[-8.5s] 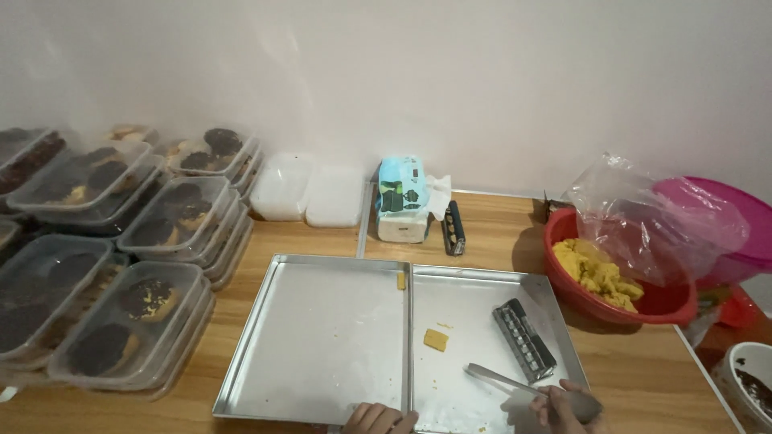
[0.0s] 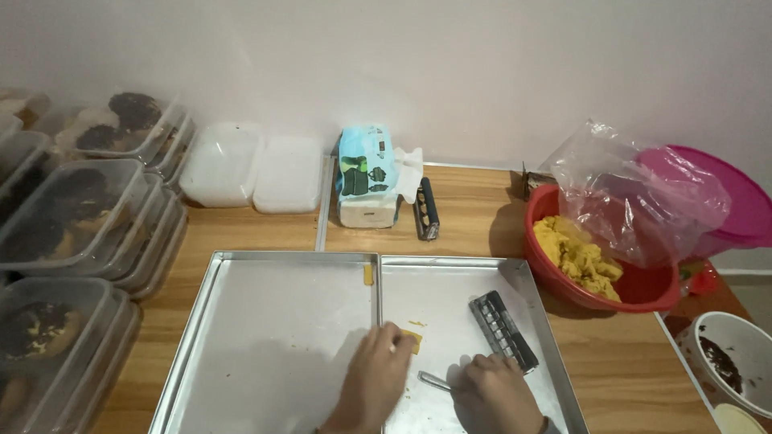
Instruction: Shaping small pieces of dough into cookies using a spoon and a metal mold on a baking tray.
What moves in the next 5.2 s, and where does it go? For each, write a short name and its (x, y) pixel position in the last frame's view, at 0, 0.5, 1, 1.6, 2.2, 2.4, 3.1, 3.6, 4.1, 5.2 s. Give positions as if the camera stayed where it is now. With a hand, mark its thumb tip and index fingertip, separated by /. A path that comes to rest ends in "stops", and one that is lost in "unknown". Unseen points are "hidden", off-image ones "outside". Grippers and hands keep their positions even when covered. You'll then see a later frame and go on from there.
metal spoon: (470, 393) (489, 322) (611, 227) (485, 370) (483, 377) (483, 379) (489, 370) (486, 346) (483, 342) (483, 340)
right hand: (467, 380)/(469, 388) (473, 328)/(463, 316) (613, 203)/(597, 209) (457, 367)/(449, 359) (465, 379)/(441, 362) (459, 378)/(444, 365) (483, 378)/(453, 355) (480, 352)/(450, 338) (482, 346)/(448, 336) (466, 342)/(447, 337)

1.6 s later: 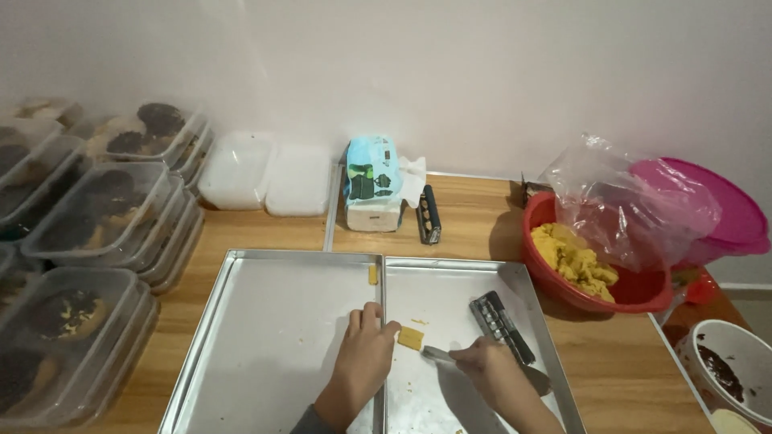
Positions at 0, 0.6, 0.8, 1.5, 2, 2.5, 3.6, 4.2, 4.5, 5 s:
metal spoon: (485, 366) (482, 374) (483, 376) (489, 368) (486, 344) stops
left hand: (377, 339)/(394, 331) (382, 350)/(383, 358) (381, 351)/(384, 359) (379, 355)/(383, 363) (386, 351)/(392, 341) (385, 353)/(391, 341) (384, 353)/(391, 339) (383, 356)/(390, 344) (386, 355)/(392, 341) (386, 356)/(391, 336)
right hand: (458, 363)/(450, 355) (465, 376)/(443, 359) (460, 374)/(445, 363) (483, 377)/(454, 354) (480, 349)/(451, 336) (482, 343)/(449, 334) (466, 340)/(448, 335) (467, 340)/(447, 334) (477, 341)/(448, 334) (474, 344)/(446, 335)

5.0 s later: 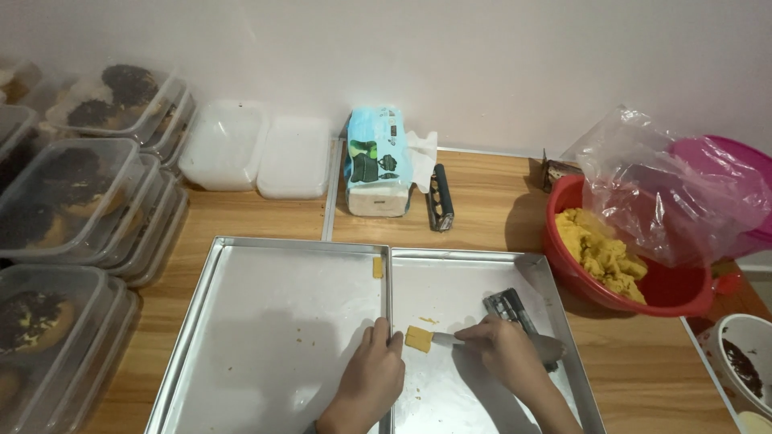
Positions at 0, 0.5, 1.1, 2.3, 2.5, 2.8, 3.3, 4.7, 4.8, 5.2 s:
metal spoon: (497, 344) (496, 347) (491, 346) (482, 342) (477, 339) (470, 335) (476, 338) (472, 350) stops
small yellow dough strip: (420, 334) (420, 334) (420, 334) (416, 329) (414, 329) (412, 322) (413, 336) (400, 347) stops
left hand: (391, 358)/(396, 335) (391, 357)/(397, 339) (390, 359)/(398, 340) (394, 351)/(401, 312) (395, 351)/(401, 314) (396, 346)/(397, 308) (406, 350)/(411, 323) (413, 356)/(410, 338) stops
right hand: (489, 348)/(457, 336) (491, 353)/(456, 339) (468, 344)/(450, 337) (452, 337)/(440, 331) (446, 337)/(432, 330) (441, 331)/(428, 324) (440, 343)/(431, 335) (431, 352)/(422, 344) stops

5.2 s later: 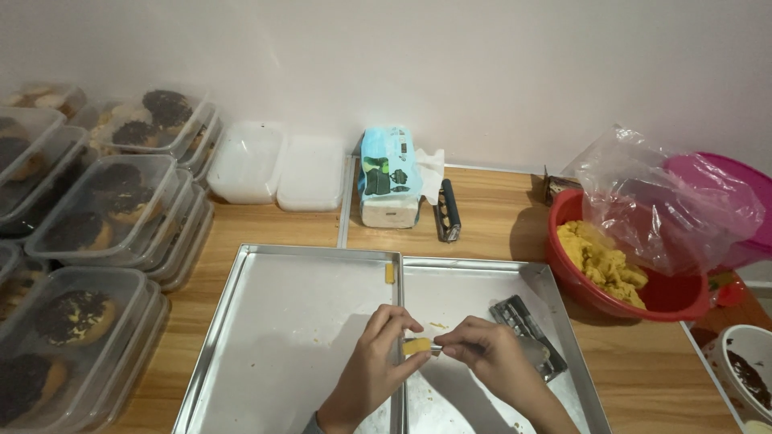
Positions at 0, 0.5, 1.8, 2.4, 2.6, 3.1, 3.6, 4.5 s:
metal spoon: (480, 350) (481, 353) (429, 376) (370, 308) (374, 306) (380, 296) (389, 300) (511, 378)
small yellow dough strip: (416, 346) (418, 349) (395, 320) (368, 271) (368, 271) (372, 275) (375, 279) (378, 278)
left hand: (429, 353)/(421, 337) (428, 352)/(420, 343) (351, 324)/(358, 312) (344, 352)/(335, 329) (345, 353)/(337, 329) (344, 353)/(337, 330) (342, 341)/(338, 326) (377, 288)/(373, 279)
right hand: (443, 350)/(433, 342) (442, 352)/(433, 345) (410, 349)/(411, 353) (374, 297)/(369, 294) (375, 296)/(370, 292) (374, 284)/(378, 282) (386, 287)/(386, 290) (499, 358)/(489, 356)

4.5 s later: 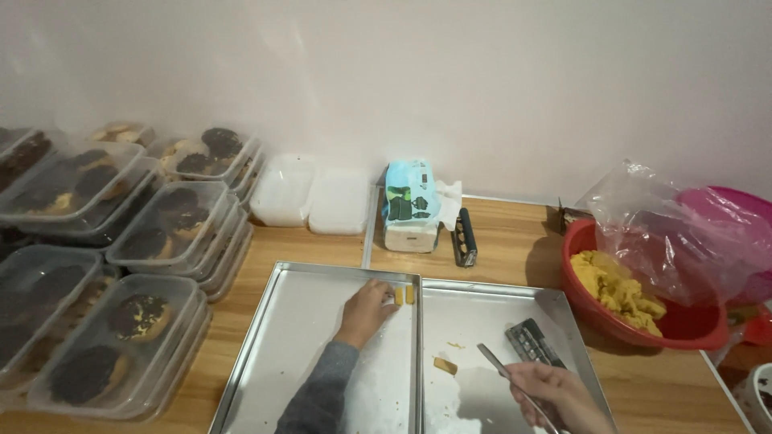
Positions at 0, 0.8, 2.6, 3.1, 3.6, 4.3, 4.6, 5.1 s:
metal spoon: (525, 395) (544, 410) hidden hidden outside (522, 400) stops
right hand: (513, 375)/(504, 373) (542, 394)/(530, 386) unknown

